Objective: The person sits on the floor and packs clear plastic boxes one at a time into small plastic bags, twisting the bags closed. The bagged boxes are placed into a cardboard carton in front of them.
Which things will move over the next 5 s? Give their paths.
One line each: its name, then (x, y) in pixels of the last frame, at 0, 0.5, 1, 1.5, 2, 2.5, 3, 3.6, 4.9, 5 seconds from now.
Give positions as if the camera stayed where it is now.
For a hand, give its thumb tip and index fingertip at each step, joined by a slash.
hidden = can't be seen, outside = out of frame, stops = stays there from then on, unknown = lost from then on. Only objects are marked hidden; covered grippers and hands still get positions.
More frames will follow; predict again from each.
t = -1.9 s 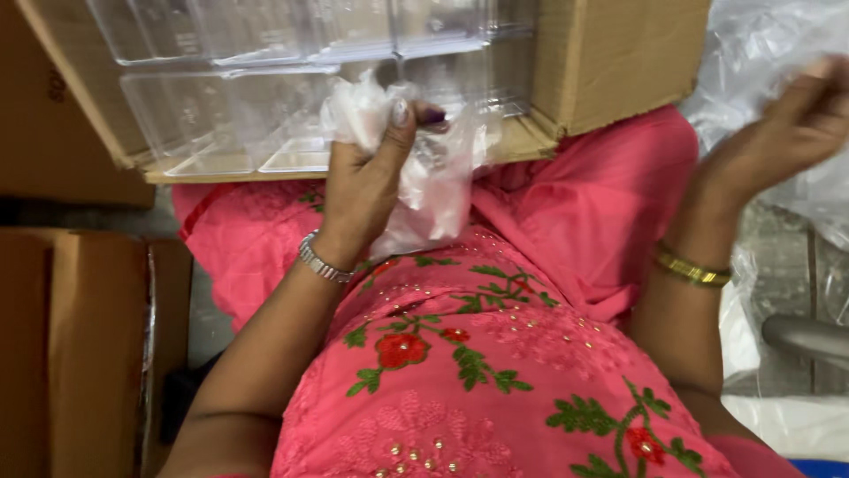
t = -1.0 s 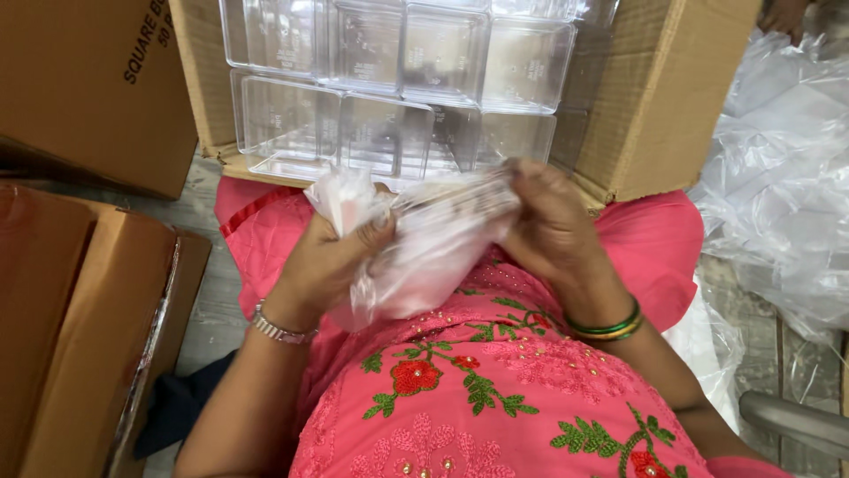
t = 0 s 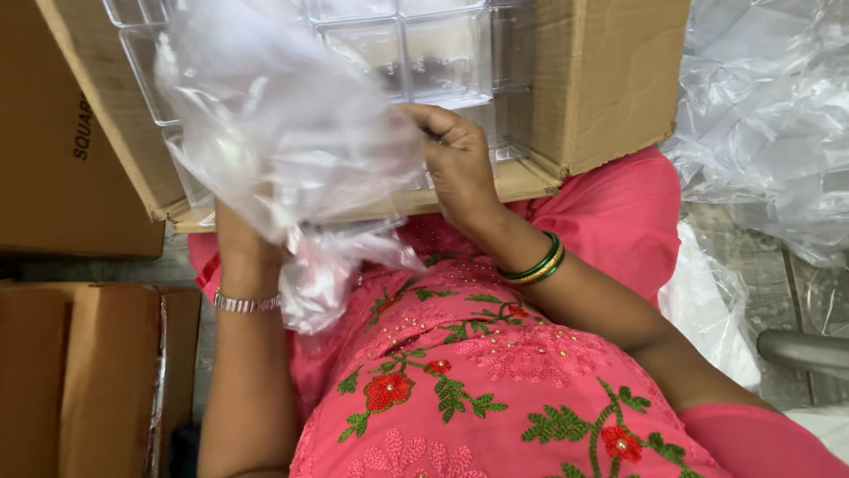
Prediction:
bunch of thin plastic bags: (312, 259) (330, 222) (386, 222) (407, 184) (377, 200) (376, 206) (347, 229) (282, 228) (401, 212) (418, 200)
small clear plastic bag: (292, 119) (470, 307) (775, 111) hidden hidden hidden hidden hidden hidden hidden
clear square plastic box: (325, 139) (488, 309) (757, 113) hidden hidden hidden hidden hidden hidden hidden
small clear plastic bag: hidden hidden hidden hidden hidden (409, 181) (382, 216) (335, 231) (652, 82) (734, 101)
clear square plastic box: hidden hidden hidden hidden hidden hidden hidden hidden (651, 98) (726, 106)
left hand: (296, 161)/(280, 145) (406, 178)/(394, 201) (405, 188)/(395, 202) (323, 110)/(385, 84) (362, 143)/(356, 124) (373, 168)/(352, 137) (329, 185)/(316, 171) (242, 182)/(238, 177) (404, 142)/(402, 146) (408, 145)/(393, 127)
right hand: (405, 147)/(388, 115) (482, 223)/(453, 188) (794, 75)/(815, 91) (505, 165)/(508, 141) (401, 226)/(395, 244) (422, 141)/(412, 137) (410, 164)/(415, 189) (358, 121)/(361, 94) (685, 116)/(700, 92) (765, 102)/(797, 98)

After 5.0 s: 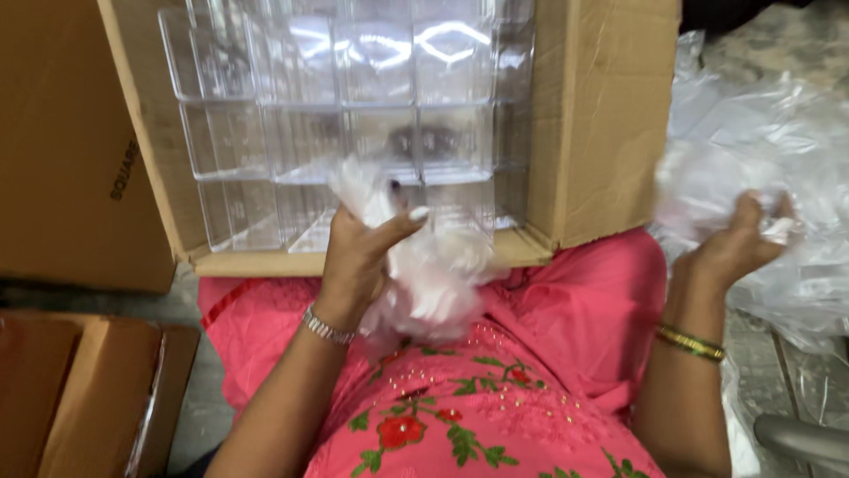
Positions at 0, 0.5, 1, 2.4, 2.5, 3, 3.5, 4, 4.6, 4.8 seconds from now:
bunch of thin plastic bags: (418, 266) (433, 248) (394, 264) (415, 193) (422, 191) (399, 275) (401, 276) (428, 242) (385, 263) (382, 265)
small clear plastic bag: hidden hidden (444, 251) (417, 48) (420, 53) (540, 274) (724, 213) hidden hidden hidden
clear square plastic box: hidden hidden hidden (454, 65) (464, 66) (531, 285) (707, 219) hidden hidden hidden
left hand: (412, 214)/(400, 197) (397, 186)/(425, 177) (402, 212)/(386, 199) (427, 56)/(411, 49) (434, 62)/(408, 36) (454, 201)/(442, 223) (416, 219)/(400, 212) (387, 157)/(425, 143) (384, 202)/(369, 203) (392, 213)/(385, 201)
right hand: (744, 196)/(774, 195) (717, 169)/(748, 175) (481, 194)/(483, 185) (505, 46)/(491, 17) (522, 47)/(516, 17) (511, 238)/(487, 212) (772, 219)/(749, 225) (740, 109)/(743, 105) (440, 189)/(437, 176) (452, 188)/(454, 179)

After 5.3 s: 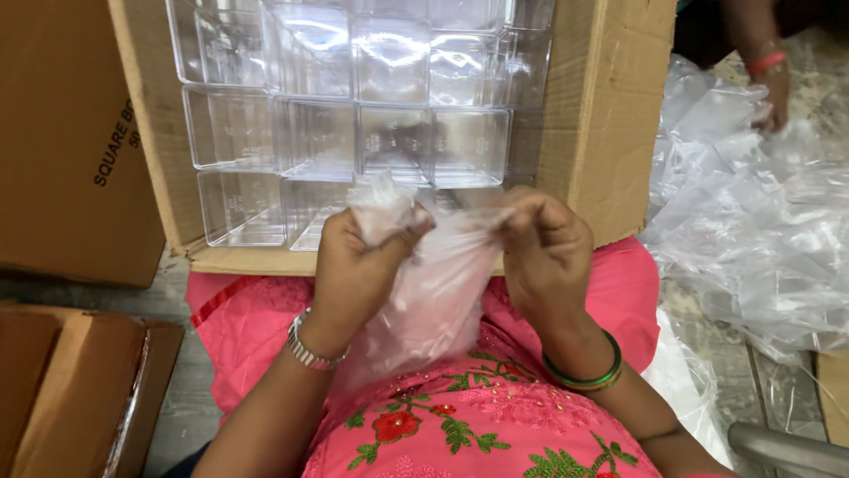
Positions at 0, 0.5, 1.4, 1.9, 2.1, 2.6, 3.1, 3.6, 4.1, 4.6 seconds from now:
bunch of thin plastic bags: (398, 279) (396, 261) (453, 297) (475, 329) (417, 285) (406, 239) (428, 261) (418, 309) (448, 271) (459, 235)
small clear plastic bag: (444, 266) (495, 166) (370, 300) (471, 295) (469, 257) (433, 179) (456, 201) (537, 353) (738, 301) hidden
clear square plastic box: hidden hidden hidden hidden hidden hidden (480, 180) (538, 368) (732, 302) hidden
left hand: (423, 220)/(422, 221) (369, 177)/(375, 163) (460, 252)/(459, 239) (474, 292)/(468, 290) (420, 214)/(417, 221) (387, 147)/(368, 161) (426, 138)/(421, 140) (506, 227)/(506, 218) (438, 210)/(437, 207) (434, 184)/(426, 175)
right hand: (513, 210)/(493, 222) (622, 138)/(597, 154) (516, 213)/(512, 208) (533, 168)/(532, 164) (583, 163)/(572, 174) (496, 150)/(484, 110) (546, 155)/(559, 113) (531, 303)/(517, 259) (719, 302)/(747, 327) (608, 263)/(623, 217)

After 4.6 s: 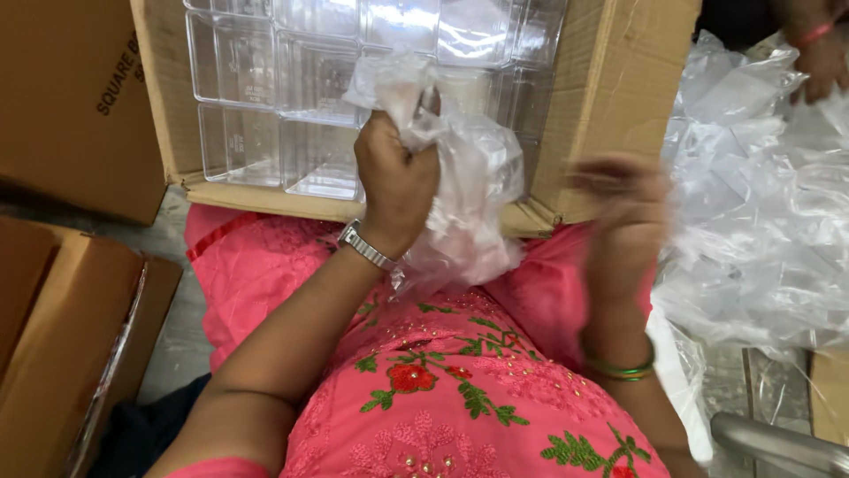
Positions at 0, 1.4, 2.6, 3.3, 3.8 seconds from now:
bunch of thin plastic bags: (451, 186) (381, 112) (405, 231) (455, 197) (444, 201)
small clear plastic bag: hidden (404, 36) (524, 291) (738, 263) hidden
clear square plastic box: hidden outside (524, 291) (733, 256) hidden
left hand: (430, 132)/(422, 122) outside (469, 179)/(468, 185) (452, 138)/(439, 113) (449, 129)/(440, 124)
right hand: (598, 224)/(617, 176) outside (508, 252)/(467, 230) (739, 255)/(749, 289) (625, 167)/(622, 133)

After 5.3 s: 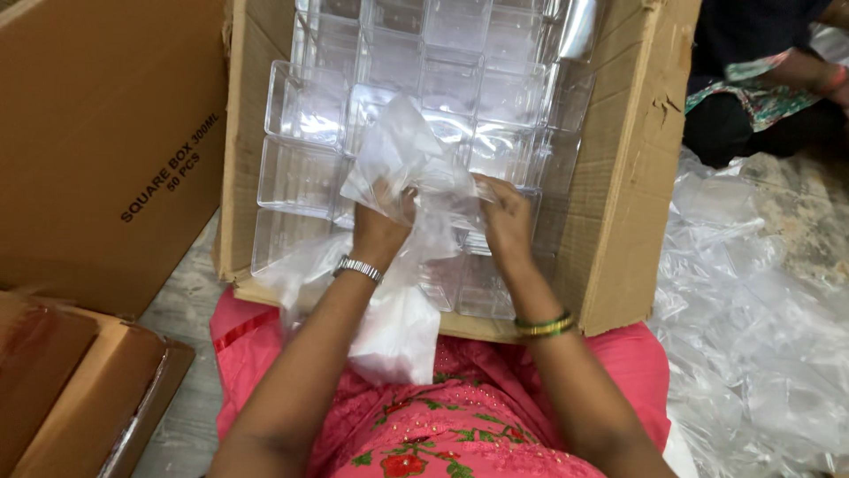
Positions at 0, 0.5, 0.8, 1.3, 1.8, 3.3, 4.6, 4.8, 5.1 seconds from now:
bunch of thin plastic bags: (385, 299) (407, 343) (377, 353) (422, 321) (456, 307) (340, 266) (370, 321) (376, 330) (445, 294)
small clear plastic bag: (411, 159) (511, 255) (554, 351) (720, 318) hidden hidden hidden hidden hidden
clear square plastic box: (444, 199) (521, 272) (562, 365) (716, 331) hidden hidden hidden hidden hidden
small clear plastic bag: hidden hidden hidden hidden hidden (403, 169) (526, 405) (595, 391) (744, 361)
clear square plastic box: hidden hidden hidden hidden hidden hidden (530, 425) (621, 401) (737, 360)
left hand: (408, 194)/(397, 188) (477, 252)/(477, 252) (497, 295)/(491, 289) (452, 239)/(442, 240) (444, 231)/(450, 224) (342, 140)/(336, 151) (499, 299)/(502, 295) (506, 286)/(504, 278) (392, 193)/(427, 207)
right hand: (481, 197)/(474, 177) (520, 253)/(494, 221) (536, 345)/(493, 311) (758, 357)/(743, 333) (745, 294)/(760, 296) (476, 129)/(480, 116) (556, 360)/(504, 326) (676, 364)/(635, 323) (772, 375)/(791, 380)

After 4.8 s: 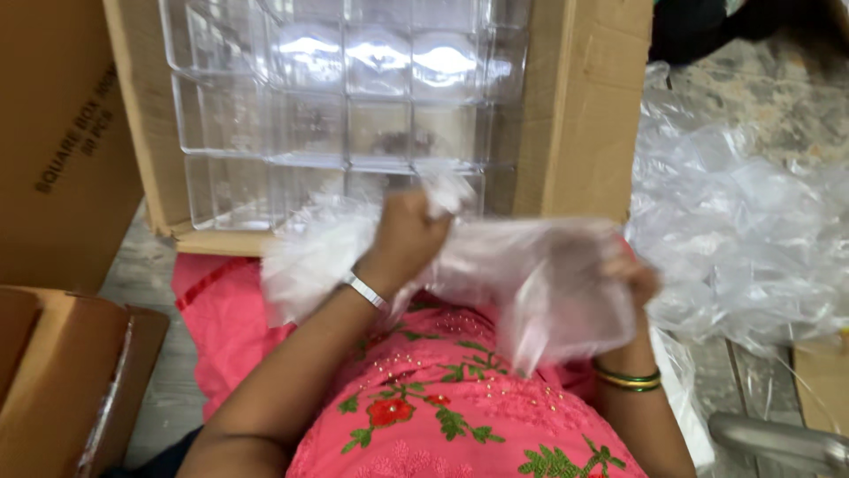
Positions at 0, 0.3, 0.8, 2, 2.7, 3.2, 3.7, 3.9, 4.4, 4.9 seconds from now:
bunch of thin plastic bags: (332, 259) (379, 206) (399, 232) (324, 242) (326, 261) (306, 212) (316, 241) (335, 253) (418, 243) (408, 200)
small clear plastic bag: (550, 285) (705, 246) hidden hidden hidden hidden hidden hidden hidden hidden
clear square plastic box: (577, 292) (699, 247) hidden hidden hidden hidden hidden hidden hidden hidden
small clear plastic bag: hidden hidden hidden (365, 213) (372, 224) (321, 133) (377, 153) (440, 189) (587, 230) (720, 214)
clear square plastic box: hidden hidden hidden hidden hidden hidden (389, 147) (460, 189) (596, 235) (708, 213)
left hand: (455, 198)/(453, 191) (295, 99)/(346, 116) (304, 120)/(371, 124) (312, 179)/(306, 172) (314, 168)/(334, 174) (268, 89)/(242, 87) (322, 103)/(330, 113) (383, 136)/(382, 158) (440, 175)/(428, 180) (356, 119)/(391, 149)
right hand: (624, 248)/(588, 217) (730, 254)/(749, 257) (573, 190)/(563, 186) (389, 184)/(394, 138) (416, 130)/(409, 140) (343, 76)/(340, 55) (412, 97)/(402, 68) (448, 140)/(430, 119) (620, 209)/(584, 192) (703, 236)/(727, 246)

